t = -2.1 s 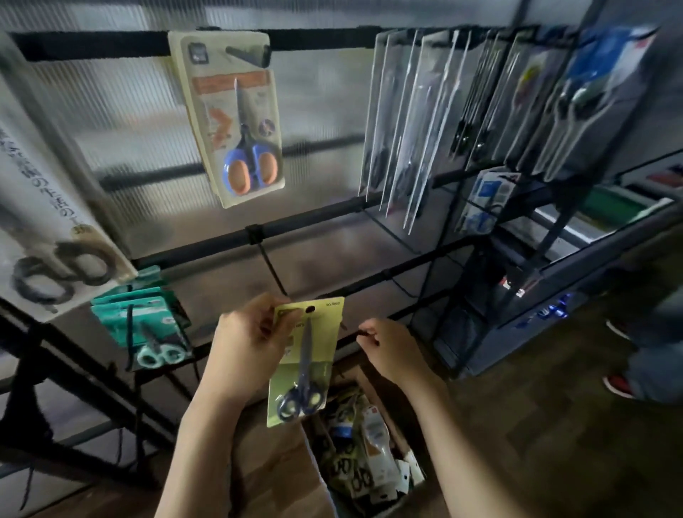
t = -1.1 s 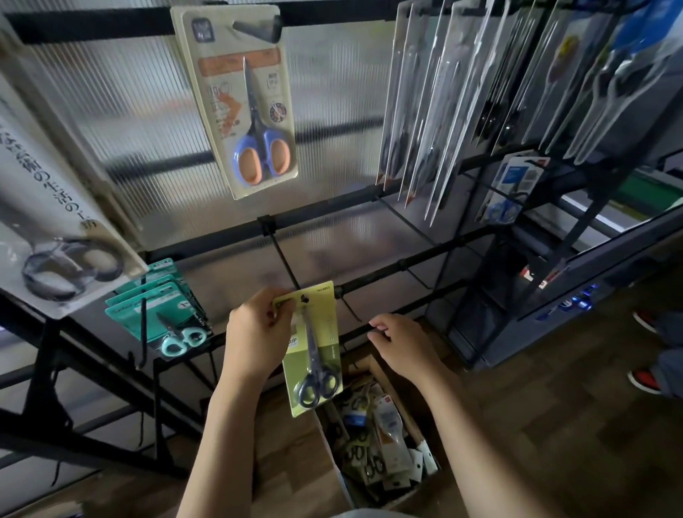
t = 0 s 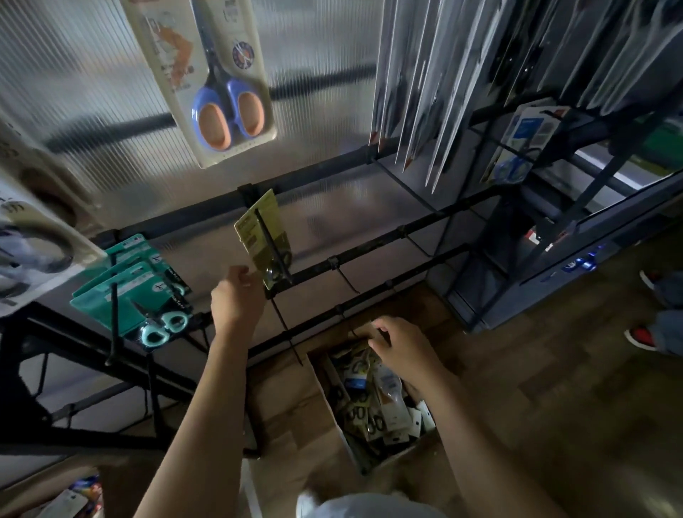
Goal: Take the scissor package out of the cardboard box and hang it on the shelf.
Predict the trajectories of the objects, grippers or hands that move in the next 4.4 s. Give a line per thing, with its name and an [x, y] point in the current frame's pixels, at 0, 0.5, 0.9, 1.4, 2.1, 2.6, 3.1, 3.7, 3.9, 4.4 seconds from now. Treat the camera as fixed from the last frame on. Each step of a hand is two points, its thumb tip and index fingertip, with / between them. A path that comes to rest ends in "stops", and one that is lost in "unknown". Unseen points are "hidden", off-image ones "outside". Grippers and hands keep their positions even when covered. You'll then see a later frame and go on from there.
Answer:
blue-white scissors package with yellow sticker: [356, 374] [356, 374] [356, 374] [356, 374] [356, 369] [360, 375] [369, 401] [348, 370] [335, 360] [279, 325]
blue-white scissors package: [388, 382] [388, 382] [388, 382] [388, 382] [381, 374] [383, 381] [405, 406] [401, 358] [381, 348] [325, 314]
left hand: [254, 271]/[248, 267] [367, 421]/[360, 402] [368, 433]/[364, 410] [349, 392]/[348, 376] [352, 380]/[352, 362] [348, 384]/[353, 373] [350, 400]/[356, 394] [333, 359]/[337, 340] [315, 345]/[322, 330] [268, 291]/[257, 298]
right hand: [370, 334]/[371, 316] [415, 422]/[416, 404] [414, 450]/[421, 426] [386, 408]/[388, 389] [377, 375]/[376, 357] [393, 386]/[386, 380] [408, 416]/[402, 404] [397, 350]/[394, 322] [379, 327]/[381, 315] [348, 294]/[341, 287]

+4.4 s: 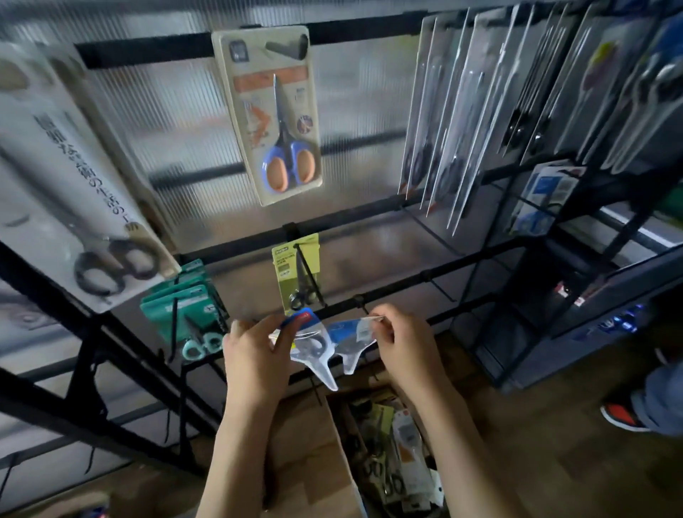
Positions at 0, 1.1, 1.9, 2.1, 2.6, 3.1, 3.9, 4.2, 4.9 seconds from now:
blue-white scissors package with yellow sticker: [312, 344] [458, 334] [392, 356] [423, 327] [439, 314] [430, 306] [460, 291] [451, 286] [424, 252]
blue-white scissors package: [353, 337] [568, 316] [482, 313] [510, 289] [523, 268] [476, 238] [515, 216] stops
left hand: [305, 311]/[293, 319] [450, 329]/[437, 311] [377, 330]/[386, 321] [408, 309]/[416, 301] [428, 288]/[433, 277] [416, 289]/[423, 279] [449, 273]/[452, 262] [442, 266]/[448, 253] [420, 237]/[418, 244]
right hand: [375, 323]/[368, 316] [508, 296]/[497, 295] [453, 288]/[448, 288] [480, 264]/[472, 264] [473, 252]/[466, 254] [436, 229]/[429, 231] [474, 278]/[472, 270] [492, 294]/[487, 284] [489, 315]/[488, 306]

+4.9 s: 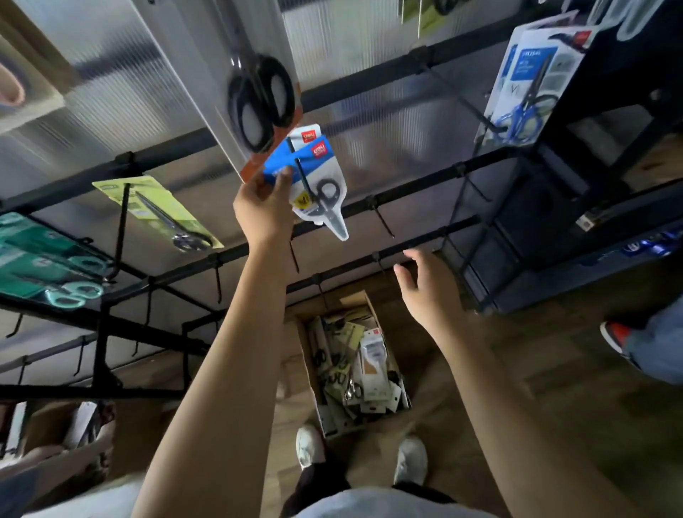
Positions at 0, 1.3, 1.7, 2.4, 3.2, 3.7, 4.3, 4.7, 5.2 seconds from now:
blue-white scissors package with yellow sticker: [314, 184] hidden hidden hidden hidden [309, 170] stops
yellow-green scissors package: [346, 347] [346, 347] [346, 347] [349, 346] [351, 353] [319, 350] [243, 305] [242, 251] [251, 243]
blue-white scissors package: [374, 350] [374, 350] [374, 350] [370, 340] [372, 355] [359, 348] [293, 312] [313, 248] [314, 231]
left hand: [287, 167]/[284, 177] [333, 397]/[334, 375] [342, 370]/[338, 349] [360, 349]/[347, 321] [344, 344]/[341, 350] [306, 345]/[303, 354] [215, 297]/[210, 319] [214, 230]/[208, 254] [228, 217]/[219, 240]
right hand: [397, 265]/[405, 251] [368, 421]/[380, 402] [367, 380]/[371, 363] [360, 349]/[372, 336] [378, 361]/[379, 359] [369, 343]/[374, 336] [306, 294]/[312, 291] [315, 206]/[320, 208] [318, 203]/[311, 206]

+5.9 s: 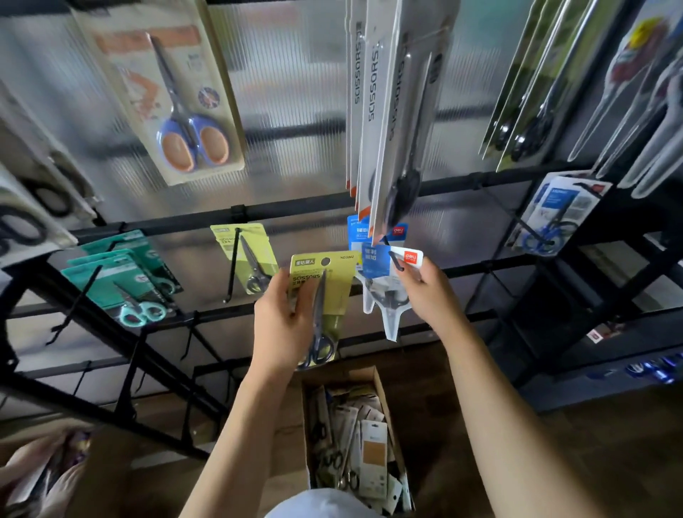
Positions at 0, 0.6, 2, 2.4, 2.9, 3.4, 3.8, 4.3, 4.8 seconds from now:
yellow-green scissors package: [321, 307] [291, 317] [264, 286] [268, 273] [254, 262] stops
blue-white scissors package: [390, 283] [383, 266] [373, 260] stops
left hand: [310, 280]/[314, 282] [271, 292]/[278, 286] [227, 252]/[226, 265] [235, 264]/[230, 275] [263, 369]/[262, 361] [334, 455]/[331, 436] [337, 458]/[335, 445] [350, 436]/[347, 422] [353, 437]/[342, 406]
right hand: [399, 260]/[394, 256] [383, 264]/[400, 251] [317, 346]/[350, 315] [315, 360]/[350, 328] [322, 421]/[360, 394] [383, 496]/[410, 467] [370, 480]/[386, 454] [359, 449]/[374, 430] [363, 452]/[382, 434]

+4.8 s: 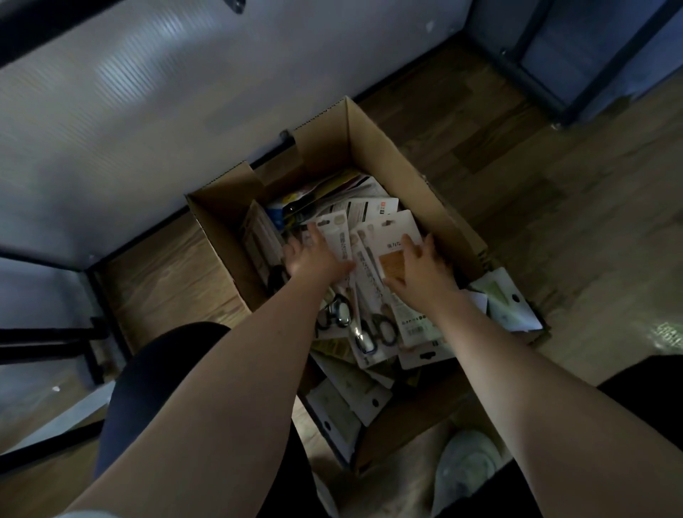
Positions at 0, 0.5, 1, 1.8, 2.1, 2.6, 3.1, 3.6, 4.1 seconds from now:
white package of black scissors: [334, 267] [337, 271] [347, 280] hidden hidden hidden hidden hidden hidden
white scissors package with orange-marked back: [401, 272] [398, 272] [396, 247] hidden hidden hidden hidden hidden hidden
left hand: [353, 260]/[308, 218] [359, 268]/[310, 211] [357, 248]/[328, 220] unknown
right hand: [383, 275]/[407, 231] [375, 278]/[407, 229] [396, 256]/[408, 242] unknown

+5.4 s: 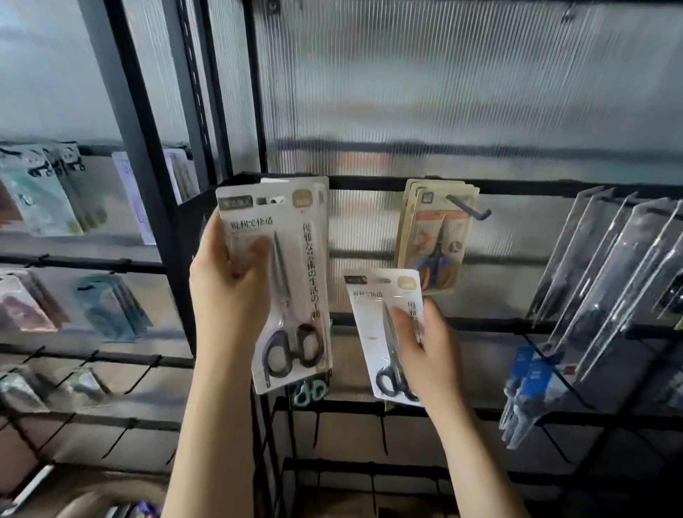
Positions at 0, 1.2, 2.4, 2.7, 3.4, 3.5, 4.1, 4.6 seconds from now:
white package of black scissors: [280, 283] [282, 262] [314, 365] [314, 365] hidden hidden hidden hidden
white scissors package with orange-marked back: [388, 336] [374, 334] [280, 286] [288, 269] hidden hidden hidden hidden
left hand: [260, 238]/[256, 208] [271, 233]/[247, 219] [234, 277]/[220, 253] [250, 283]/[241, 267] [513, 478]/[508, 469] outside outside outside
right hand: [396, 307]/[401, 316] [383, 308]/[386, 314] [289, 240]/[291, 240] [296, 235]/[303, 248] [541, 482]/[549, 483] outside outside outside

